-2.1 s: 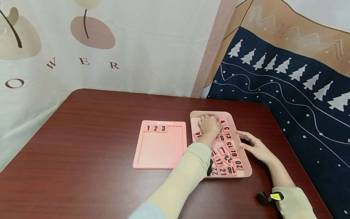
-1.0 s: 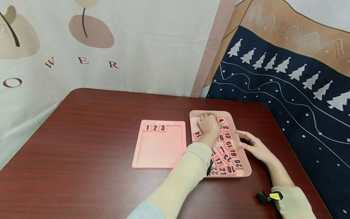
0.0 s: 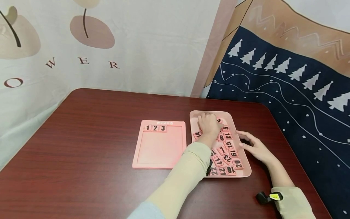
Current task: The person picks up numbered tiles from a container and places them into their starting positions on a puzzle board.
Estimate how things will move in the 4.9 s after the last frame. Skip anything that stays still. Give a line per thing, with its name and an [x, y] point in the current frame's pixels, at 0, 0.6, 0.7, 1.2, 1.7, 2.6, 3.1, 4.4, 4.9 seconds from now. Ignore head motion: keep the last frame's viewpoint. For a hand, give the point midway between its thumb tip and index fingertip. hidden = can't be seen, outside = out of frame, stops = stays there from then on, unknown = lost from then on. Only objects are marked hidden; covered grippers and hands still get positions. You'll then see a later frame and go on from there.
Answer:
pink number 4 tile: [221, 121] [225, 116] [226, 116] [228, 111] [219, 104] [175, 121] [172, 128] stops
left hand: [214, 124] [220, 121] [221, 120] [222, 114] [214, 109] [170, 125] [167, 132] [196, 124] [220, 121]

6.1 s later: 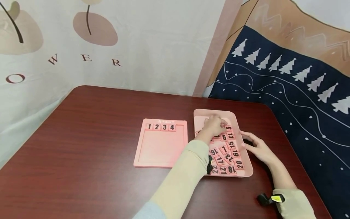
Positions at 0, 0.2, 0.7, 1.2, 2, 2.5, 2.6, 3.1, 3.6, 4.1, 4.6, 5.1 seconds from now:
pink number 5 tile: [228, 128] [228, 128] [229, 130] [229, 129] [237, 116] [209, 120] [203, 123] [180, 132] [176, 140] [176, 140] [177, 140] [181, 130]
left hand: [223, 127] [223, 128] [224, 132] [225, 130] [230, 116] [203, 120] [196, 123] [174, 132] [170, 139] [170, 140] [169, 142] [174, 132]

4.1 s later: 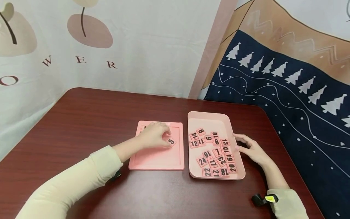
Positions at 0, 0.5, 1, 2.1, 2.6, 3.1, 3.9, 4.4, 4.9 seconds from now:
pink number 5 tile: [171, 142] [172, 142] [176, 132] [177, 126] stops
left hand: [166, 142] [165, 144] [169, 134] [178, 127] [198, 136] [210, 136] [206, 139] [210, 138] [210, 139]

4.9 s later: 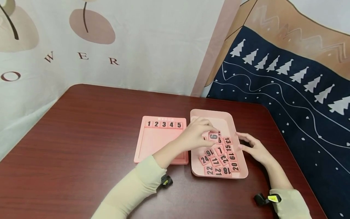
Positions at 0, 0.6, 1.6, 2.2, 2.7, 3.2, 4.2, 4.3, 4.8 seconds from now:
pink number 6 tile: [213, 136] [185, 142] [159, 145] [159, 146] [159, 144] [150, 135] [148, 129] stops
left hand: [212, 137] [182, 144] [156, 148] [153, 147] [154, 146] [146, 137] [142, 130] [144, 130] [176, 130]

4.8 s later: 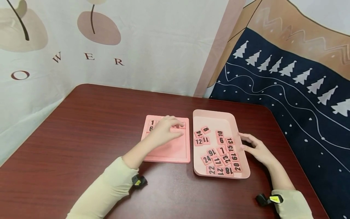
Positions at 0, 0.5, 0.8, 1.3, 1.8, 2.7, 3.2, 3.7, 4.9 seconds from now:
pink number 7 tile: [221, 151] [221, 151] [222, 151] [222, 150] [223, 152] [224, 149] [216, 144] [192, 135] [160, 127]
left hand: [179, 130] [211, 139] [223, 146] [220, 151] [220, 154] [222, 151] [211, 144] [187, 137] [155, 128]

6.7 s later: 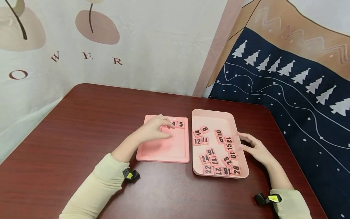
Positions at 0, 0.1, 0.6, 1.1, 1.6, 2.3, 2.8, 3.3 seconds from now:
pink number 8 tile: [205, 130] [205, 130] [205, 130] [205, 130] [205, 128] [206, 128] [206, 124] [191, 122]
left hand: [168, 132] [172, 133] [195, 131] [204, 125] [204, 128] [205, 129] [205, 124] [190, 123]

